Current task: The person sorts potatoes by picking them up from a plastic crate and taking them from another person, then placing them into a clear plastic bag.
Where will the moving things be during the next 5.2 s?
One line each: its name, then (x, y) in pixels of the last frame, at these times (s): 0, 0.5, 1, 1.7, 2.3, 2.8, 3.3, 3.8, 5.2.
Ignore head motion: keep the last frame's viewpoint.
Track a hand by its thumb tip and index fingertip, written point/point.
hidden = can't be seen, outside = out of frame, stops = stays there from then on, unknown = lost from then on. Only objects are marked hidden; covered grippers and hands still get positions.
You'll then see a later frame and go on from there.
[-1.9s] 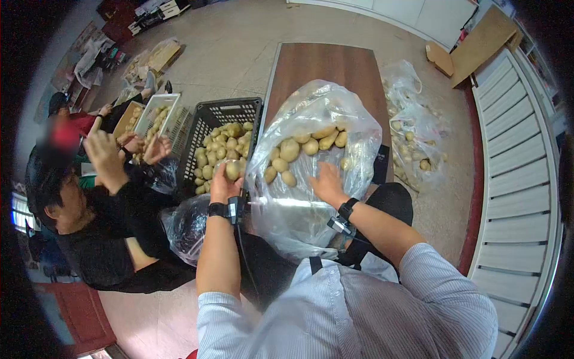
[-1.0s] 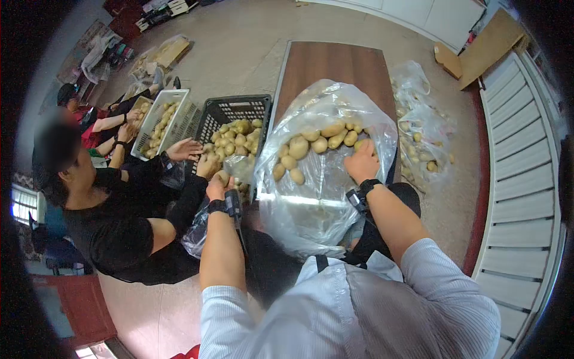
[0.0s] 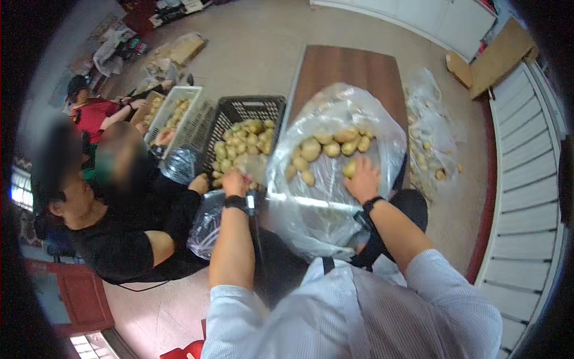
oval yellow-brown potato: hidden hidden (348, 185) hidden hidden (322, 176) (298, 171) (256, 161) hidden
left hand: (242, 173)/(243, 175) (247, 169)/(248, 169) (243, 165)/(245, 164) (243, 163)/(243, 161) (249, 164)/(251, 159) (283, 166)/(286, 163) (296, 161)/(302, 167) (249, 157)/(256, 155) (243, 158)/(242, 156)
right hand: (348, 180)/(361, 157) (347, 191)/(367, 159) (349, 193)/(357, 161) (342, 187)/(340, 182) (344, 188)/(342, 183) (322, 181)/(321, 170) (302, 176)/(302, 157) (340, 174)/(340, 159) (343, 180)/(344, 161)

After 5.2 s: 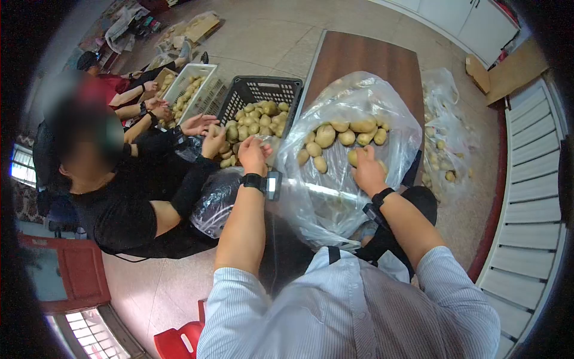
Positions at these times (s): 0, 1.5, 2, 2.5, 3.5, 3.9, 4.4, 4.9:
large yellow potato: (355, 157) (322, 173) (290, 168) (256, 147) (228, 153) (226, 144) stops
oblong yellow-brown potato: (381, 168) (381, 168) (381, 168) (367, 156) hidden hidden (356, 170) (335, 165)
left hand: (256, 139)/(254, 136) (327, 157)/(327, 159) (309, 145)/(315, 153) (259, 132)/(273, 138) (233, 150)/(240, 152) (243, 146)/(248, 147) (261, 135)/(257, 133) (315, 150)/(314, 152)
right hand: (357, 170)/(360, 151) (338, 149)/(327, 168) (332, 148)/(329, 161) (362, 159)/(367, 148) (373, 171)/(376, 160) (370, 175)/(372, 160) (353, 160)/(354, 160) (340, 161)/(335, 162)

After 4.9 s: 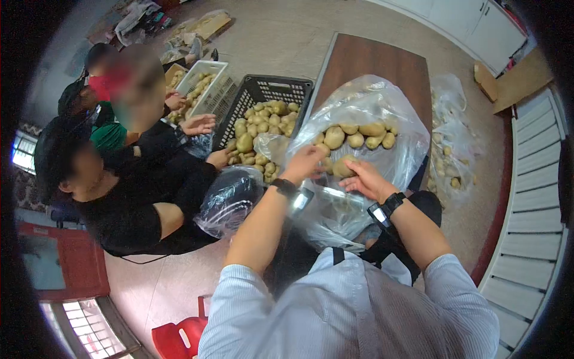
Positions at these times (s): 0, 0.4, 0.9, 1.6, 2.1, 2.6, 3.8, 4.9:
oblong yellow-brown potato: (343, 167) (324, 171) (294, 150) (256, 150) (251, 146) hidden hidden hidden
left hand: (324, 151)/(323, 153) (333, 177)/(333, 161) (289, 133)/(299, 142) (245, 140)/(256, 143) (243, 145)/(253, 146) (264, 141)/(266, 144) (278, 144)/(275, 145) (300, 136)/(301, 142)
right hand: (349, 163)/(343, 164) (336, 165)/(332, 174) (340, 180)/(339, 182) (346, 191)/(349, 187) (353, 194)/(364, 188) (356, 196)/(361, 197) (357, 190)/(366, 191) (351, 179)/(347, 169)

